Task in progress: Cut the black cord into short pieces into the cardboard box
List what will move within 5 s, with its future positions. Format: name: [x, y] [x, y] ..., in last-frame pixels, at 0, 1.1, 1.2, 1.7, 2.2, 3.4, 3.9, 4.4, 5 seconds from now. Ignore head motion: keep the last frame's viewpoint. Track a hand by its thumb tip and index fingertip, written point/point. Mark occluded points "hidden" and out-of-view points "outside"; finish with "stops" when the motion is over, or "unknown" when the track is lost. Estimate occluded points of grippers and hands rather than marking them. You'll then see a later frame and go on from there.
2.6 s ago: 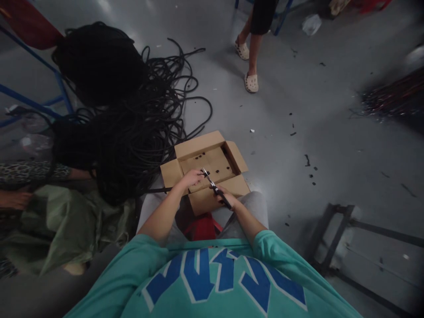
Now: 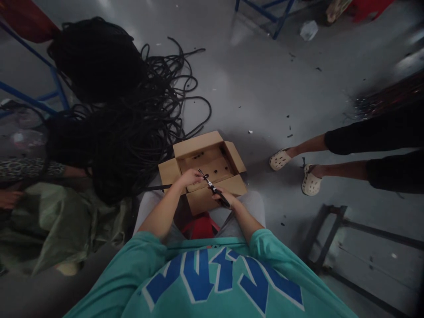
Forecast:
right hand: [213, 198]/[208, 188] [211, 207]/[209, 195] stops

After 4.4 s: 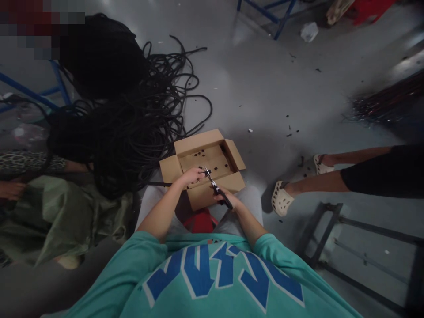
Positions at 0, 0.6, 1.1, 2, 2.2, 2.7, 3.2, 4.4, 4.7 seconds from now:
right hand: [215, 198]/[210, 187] [214, 196]/[210, 186] [213, 193]/[210, 185] [213, 190]/[210, 183] [212, 190]/[210, 183] [214, 194]/[209, 185] stops

